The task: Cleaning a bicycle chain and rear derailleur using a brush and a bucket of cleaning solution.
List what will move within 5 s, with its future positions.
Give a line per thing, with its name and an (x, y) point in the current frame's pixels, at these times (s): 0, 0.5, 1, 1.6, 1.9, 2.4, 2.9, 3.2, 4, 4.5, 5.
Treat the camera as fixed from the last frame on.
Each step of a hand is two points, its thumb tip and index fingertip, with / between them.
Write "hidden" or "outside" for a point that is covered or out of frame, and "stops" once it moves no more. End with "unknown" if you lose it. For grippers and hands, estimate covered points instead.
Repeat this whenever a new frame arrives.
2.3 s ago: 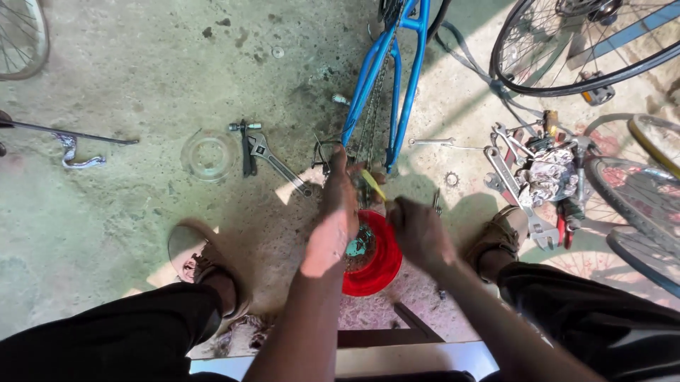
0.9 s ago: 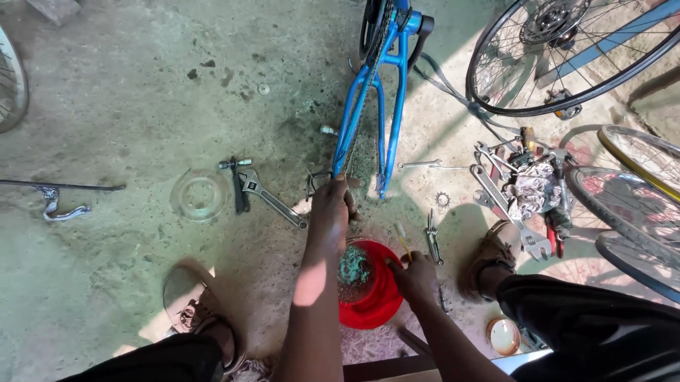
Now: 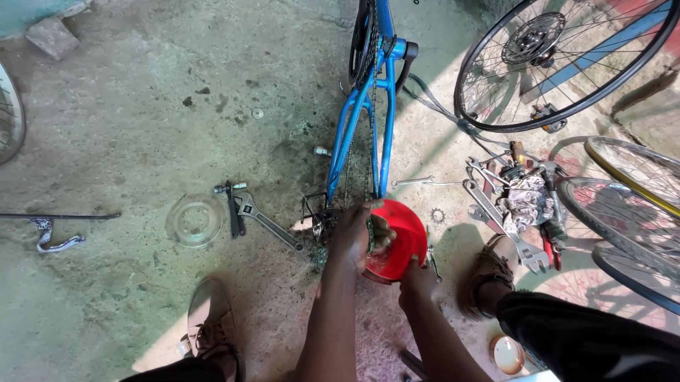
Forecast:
yellow toothbrush: (390, 250) (385, 242) (395, 236) (410, 227) (385, 209) (385, 258) (392, 248) (395, 213) (388, 250) (399, 265) (402, 243)
bicycle chain: (373, 159) (352, 159) (356, 169) (358, 160) (368, 160) (368, 157) (369, 160) (374, 155) (373, 156) (369, 153) (372, 164)
left hand: (365, 208)/(379, 205) (350, 210)/(359, 218) (362, 211)/(367, 202) (353, 214)/(366, 215) (353, 207)/(375, 207) (362, 207)/(384, 210) (371, 215)/(383, 216) (358, 212)/(382, 208) (343, 206)/(384, 211) (367, 203)/(380, 204) (374, 234)/(381, 239)
right hand: (414, 260)/(410, 267) (399, 262)/(396, 262) (379, 243)/(375, 242) (432, 239)/(430, 256) (407, 239)/(402, 245) (397, 274)/(404, 287) (418, 255)/(419, 252) (414, 221)/(423, 240) (413, 255)/(414, 266) (416, 267)/(429, 283) (428, 254)/(432, 259)

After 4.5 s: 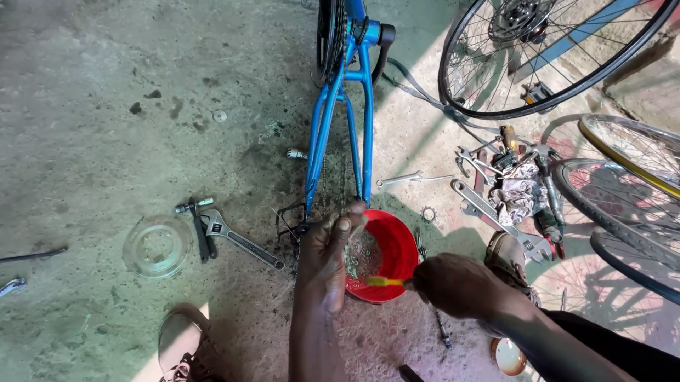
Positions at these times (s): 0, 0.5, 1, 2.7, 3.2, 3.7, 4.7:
yellow toothbrush: (389, 282) (391, 251) hidden (384, 272) (397, 246) (386, 261) (360, 283)
bicycle chain: (345, 159) (351, 167) (337, 162) (359, 162) (349, 164) (354, 168) (339, 184)
left hand: (347, 221)/(362, 219) (359, 249)/(367, 253) (345, 231)/(360, 225) (321, 228)/(381, 214) (359, 233)/(383, 232) (365, 273)/(372, 294) (309, 271)/(368, 272)
right hand: (409, 285)/(424, 301) (421, 263)/(424, 267) (360, 262)/(361, 263) (421, 240)/(408, 258) (426, 237)/(426, 248) (405, 251)/(398, 266) (391, 279)/(376, 281)

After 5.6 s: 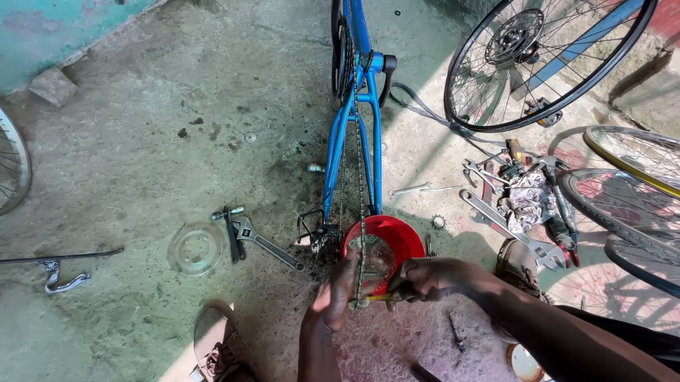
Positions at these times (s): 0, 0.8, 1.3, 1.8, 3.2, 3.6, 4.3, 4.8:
yellow toothbrush: (376, 298) (362, 250) (357, 272) (359, 265) (380, 225) (381, 251) (389, 186) (380, 277)
bicycle chain: (360, 191) (353, 175) (352, 178) (351, 178) (359, 175) (359, 177) (369, 178) (362, 188)
left hand: (341, 257)/(353, 255) (352, 237)/(363, 246) (346, 235)/(356, 241) (345, 236)/(355, 237) (368, 263)/(383, 253) (350, 244)/(357, 228) (367, 262)/(372, 270) (316, 250)/(341, 248)
right hand: (399, 296)/(388, 297) (374, 256)/(362, 257) (386, 275)/(369, 277) (386, 269)/(370, 271) (406, 233)/(390, 234) (412, 262)/(392, 260) (407, 193)/(397, 203) (403, 261)/(384, 259)

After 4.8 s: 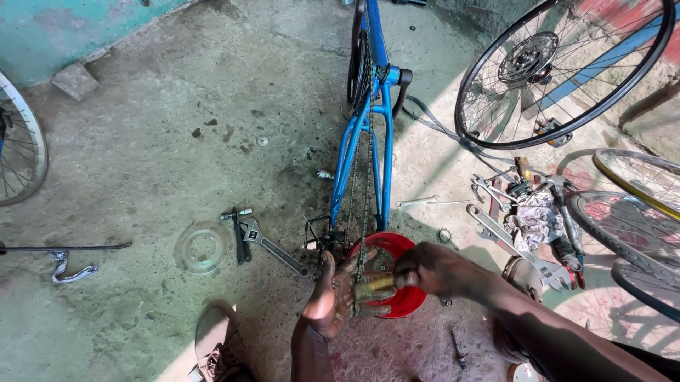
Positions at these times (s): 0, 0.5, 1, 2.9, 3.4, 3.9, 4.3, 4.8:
yellow toothbrush: (380, 284) (379, 273) (382, 246) hidden (400, 282) (373, 257) (377, 282) (378, 268)
bicycle chain: (367, 196) (365, 190) (365, 199) (370, 185) (359, 184) stops
left hand: (318, 255)/(343, 254) (311, 253)/(357, 261) (311, 256)/(365, 252) (371, 249)/(384, 251) (354, 242)/(371, 248) (329, 243)/(351, 245) (329, 239)/(367, 244) (325, 239)/(375, 236)
right hand: (403, 269)/(385, 267) (399, 260)/(396, 273) (408, 264)/(395, 258) (372, 266)/(373, 272) (432, 278)/(429, 284) (398, 247)/(398, 262) (402, 262)/(399, 273) (399, 247)/(385, 266)

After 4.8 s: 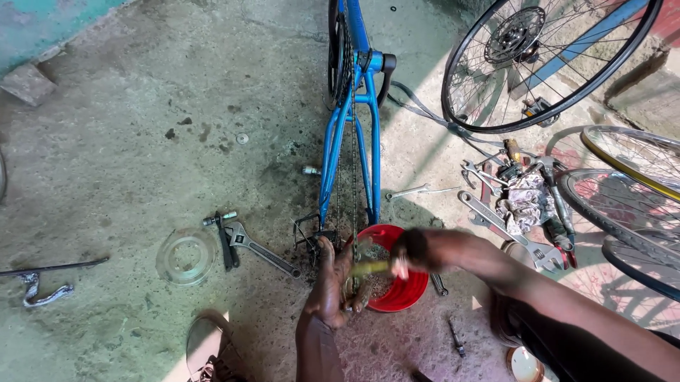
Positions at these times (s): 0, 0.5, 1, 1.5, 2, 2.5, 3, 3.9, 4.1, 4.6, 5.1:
yellow toothbrush: (374, 267) (370, 278) (379, 246) (371, 231) (373, 249) (374, 225) (375, 217) (377, 197) (371, 227) (377, 207) (362, 286)
bicycle chain: (353, 180) (356, 184) (339, 178) (345, 177) (357, 184) (363, 183) (356, 181) (365, 184) (348, 187) stops
left hand: (315, 242)/(369, 233) (358, 249)/(367, 263) (343, 236)/(352, 222) (350, 236)/(353, 219) (362, 273)/(373, 267) (386, 281)/(378, 272) (379, 285)/(366, 279) (392, 306)/(357, 279) (373, 296)/(364, 296) (355, 274)/(365, 288) (343, 264)/(347, 267)
right hand: (395, 244)/(381, 264) (394, 262)/(382, 266) (413, 232)/(423, 238) (398, 230)/(407, 231) (401, 248)/(385, 250) (400, 229)/(399, 236) (393, 222)/(403, 229) (400, 205)/(422, 208) (394, 224)/(411, 238) (394, 212)/(401, 219) (381, 291)/(391, 300)

